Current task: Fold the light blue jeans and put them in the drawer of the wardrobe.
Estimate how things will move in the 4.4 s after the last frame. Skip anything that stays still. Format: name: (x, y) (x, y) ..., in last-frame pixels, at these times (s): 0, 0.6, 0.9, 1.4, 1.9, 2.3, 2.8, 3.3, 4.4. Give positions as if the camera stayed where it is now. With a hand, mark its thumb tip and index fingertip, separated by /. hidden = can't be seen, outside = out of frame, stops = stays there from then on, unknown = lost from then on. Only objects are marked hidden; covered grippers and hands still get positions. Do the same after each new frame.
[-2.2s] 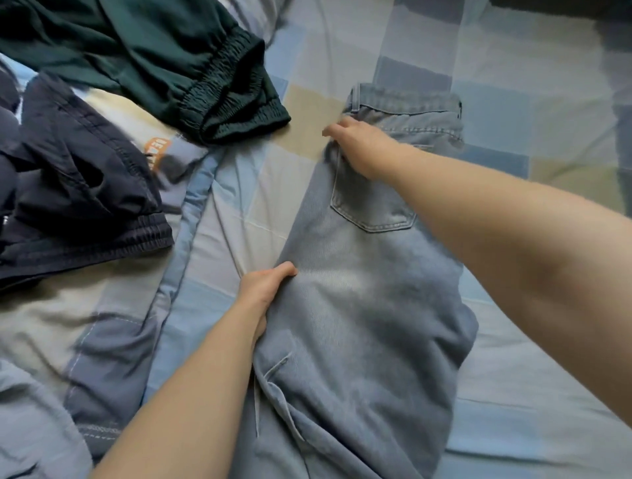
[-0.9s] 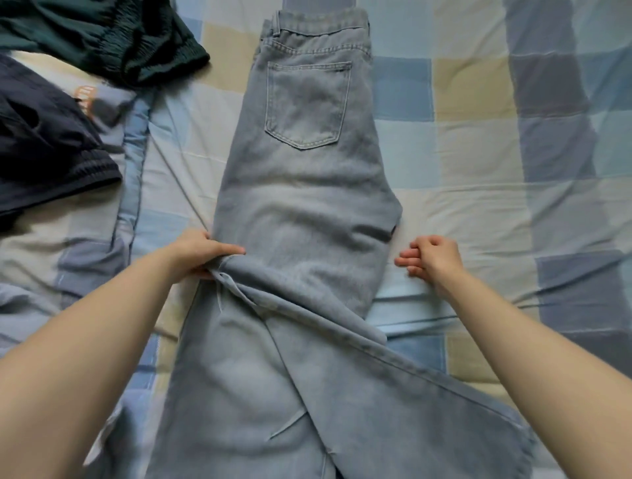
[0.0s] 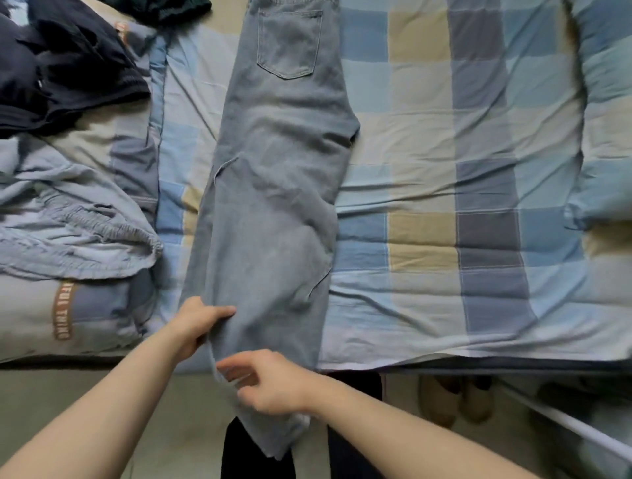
light blue jeans: (276, 198) (258, 219) (256, 219) (256, 233) (261, 245) (256, 263) (252, 239) (272, 181) (272, 229)
left hand: (235, 315)/(230, 309) (175, 336)/(179, 351) (169, 339)/(157, 358) (183, 351)/(193, 357) (188, 409)/(192, 410) (174, 443)/(172, 436) (145, 415)/(158, 416) (207, 262)/(197, 268) (185, 387)/(196, 352)
right hand: (246, 388)/(221, 368) (290, 337)/(295, 339) (286, 342)/(295, 349) (315, 341)/(313, 354) (285, 379)/(287, 376) (305, 443)/(312, 447) (300, 415)/(292, 413) (338, 276)/(336, 277) (324, 364)/(326, 373)

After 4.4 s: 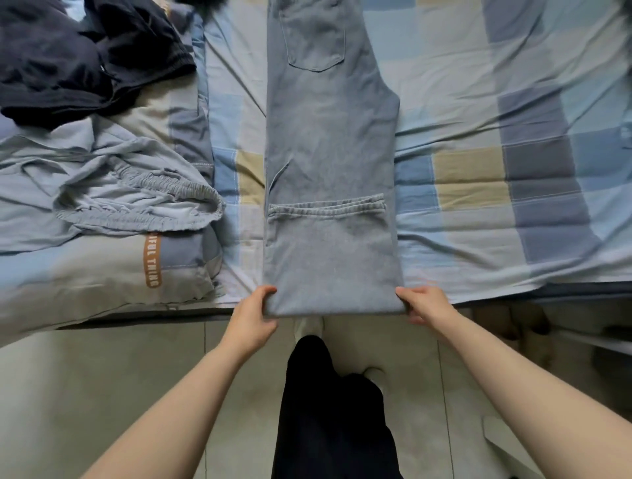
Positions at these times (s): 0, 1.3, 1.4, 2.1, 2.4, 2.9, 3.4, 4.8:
light blue jeans: (332, 168) (328, 132) (327, 134) (327, 137) (334, 130) (337, 122) (328, 115) (323, 126)
left hand: (269, 323)/(273, 293) (285, 172)/(277, 169) (284, 188)/(276, 189) (282, 213)/(269, 209) (327, 140)/(321, 112) (371, 156)/(371, 153) (371, 165)/(366, 166) (248, 147)/(274, 134)
right hand: (395, 293)/(398, 301) (385, 166)/(390, 170) (378, 187)/(383, 193) (383, 219)/(384, 218) (384, 172)/(386, 160) (410, 144)/(413, 146) (362, 139)/(375, 140) (395, 127)/(367, 125)

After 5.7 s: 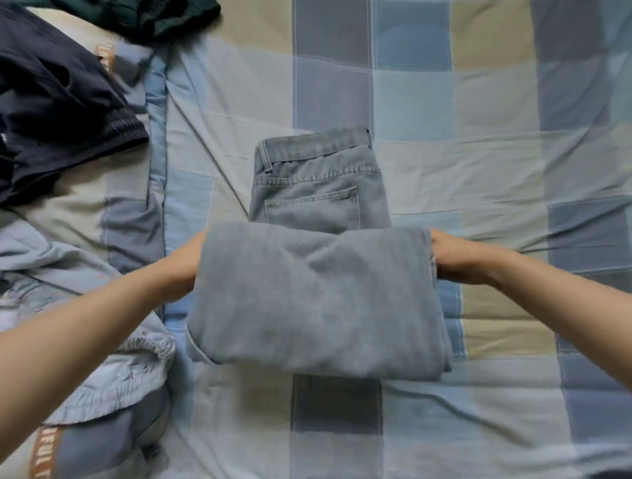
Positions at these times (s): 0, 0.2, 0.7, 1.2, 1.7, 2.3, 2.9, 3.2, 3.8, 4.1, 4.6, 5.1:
light blue jeans: (318, 267) (315, 228) (317, 214) (318, 224) (310, 228) (345, 300) hidden hidden hidden hidden hidden hidden
left hand: (234, 249)/(250, 253) (251, 241)/(260, 259) (246, 242)/(255, 232) (251, 320)/(246, 294) (256, 231)/(240, 234) (265, 305)/(237, 288) unknown
right hand: (390, 261)/(378, 261) (373, 246)/(373, 265) (397, 229)/(402, 235) (393, 247)/(391, 249) (366, 219)/(396, 199) (444, 282)/(464, 250) unknown

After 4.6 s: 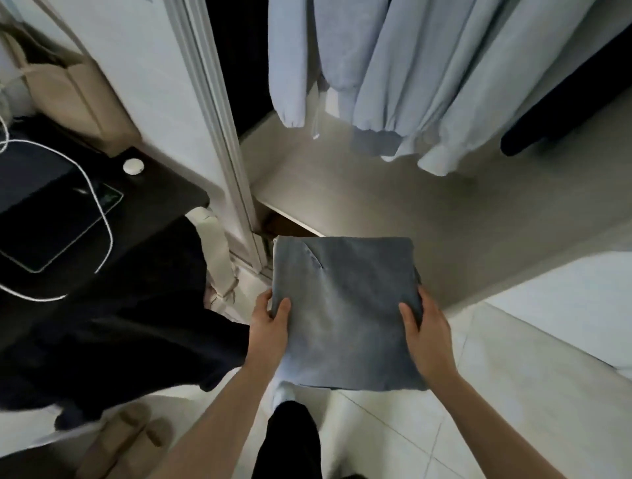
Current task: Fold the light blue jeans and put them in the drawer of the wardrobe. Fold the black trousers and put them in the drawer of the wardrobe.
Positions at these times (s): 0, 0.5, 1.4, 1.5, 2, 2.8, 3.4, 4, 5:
light blue jeans: (348, 312) (386, 211) (403, 216) (400, 218) (394, 222) (394, 222) (394, 222) (394, 222) hidden
black trousers: (118, 331) (118, 331) (118, 331) (118, 331) (118, 331) (158, 321) (176, 317) (122, 302) outside
left hand: (285, 298)/(280, 289) (346, 201)/(337, 186) (351, 244)/(368, 218) (350, 247)/(366, 222) (337, 251)/(348, 221) (10, 338)/(19, 330) (62, 301)/(39, 320) outside unknown
right hand: (402, 303)/(416, 282) (433, 215)/(448, 213) (414, 263)/(417, 241) (410, 274)/(415, 247) (370, 273)/(379, 243) (133, 263)/(116, 225) (138, 240)/(158, 237) (117, 247)/(105, 234) unknown

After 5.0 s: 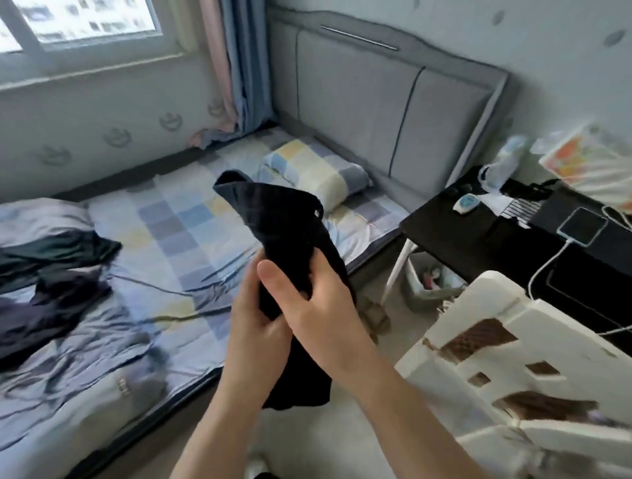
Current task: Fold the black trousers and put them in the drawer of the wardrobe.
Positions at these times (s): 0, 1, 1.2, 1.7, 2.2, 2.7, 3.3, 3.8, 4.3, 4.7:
black trousers: (291, 262) (189, 286) (158, 290) (149, 232) (176, 222) (199, 229) (169, 186) (207, 255) (187, 230) (191, 249)
left hand: (306, 286)/(294, 244) (100, 260)/(113, 265) (109, 248)/(105, 239) (151, 208)/(151, 202) outside/(5, 235) (8, 209)/(18, 220) (22, 136)/(22, 143) (131, 254)/(136, 253) (93, 191)/(96, 194) (130, 225)/(110, 221)
right hand: (259, 268)/(273, 242) (184, 202)/(215, 190) (97, 237)/(126, 218) (140, 190)/(137, 200) (233, 134)/(232, 144) (260, 134)/(259, 143) (197, 82)/(200, 91) (236, 199)/(235, 203) (199, 157)/(199, 160) (204, 191)/(208, 182)

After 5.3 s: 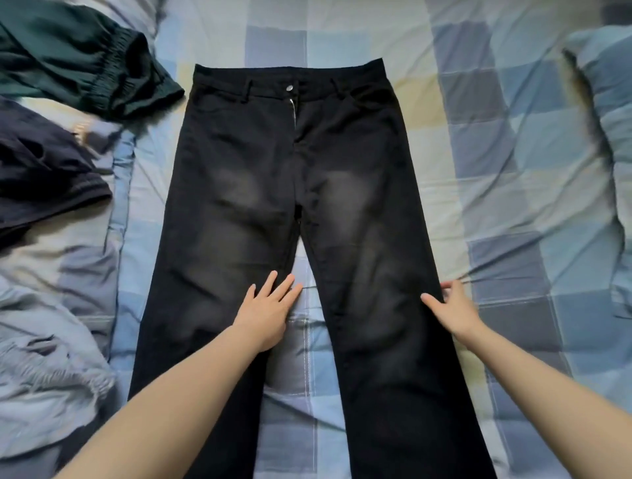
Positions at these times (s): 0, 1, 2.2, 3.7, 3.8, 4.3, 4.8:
black trousers: (301, 232) (279, 257) (207, 265) (227, 271) (222, 271) (236, 287) (215, 303)
left hand: (279, 316)/(298, 280) (343, 313)/(345, 309) (147, 322)/(132, 317) (169, 299)/(172, 297) (166, 302)/(170, 299) (169, 306)/(166, 311) (198, 387)/(203, 393)
right hand: (422, 297)/(439, 292) (356, 203)/(372, 212) (164, 200)/(170, 193) (292, 204)/(294, 222) (285, 201)/(286, 214) (304, 269)/(305, 290) outside

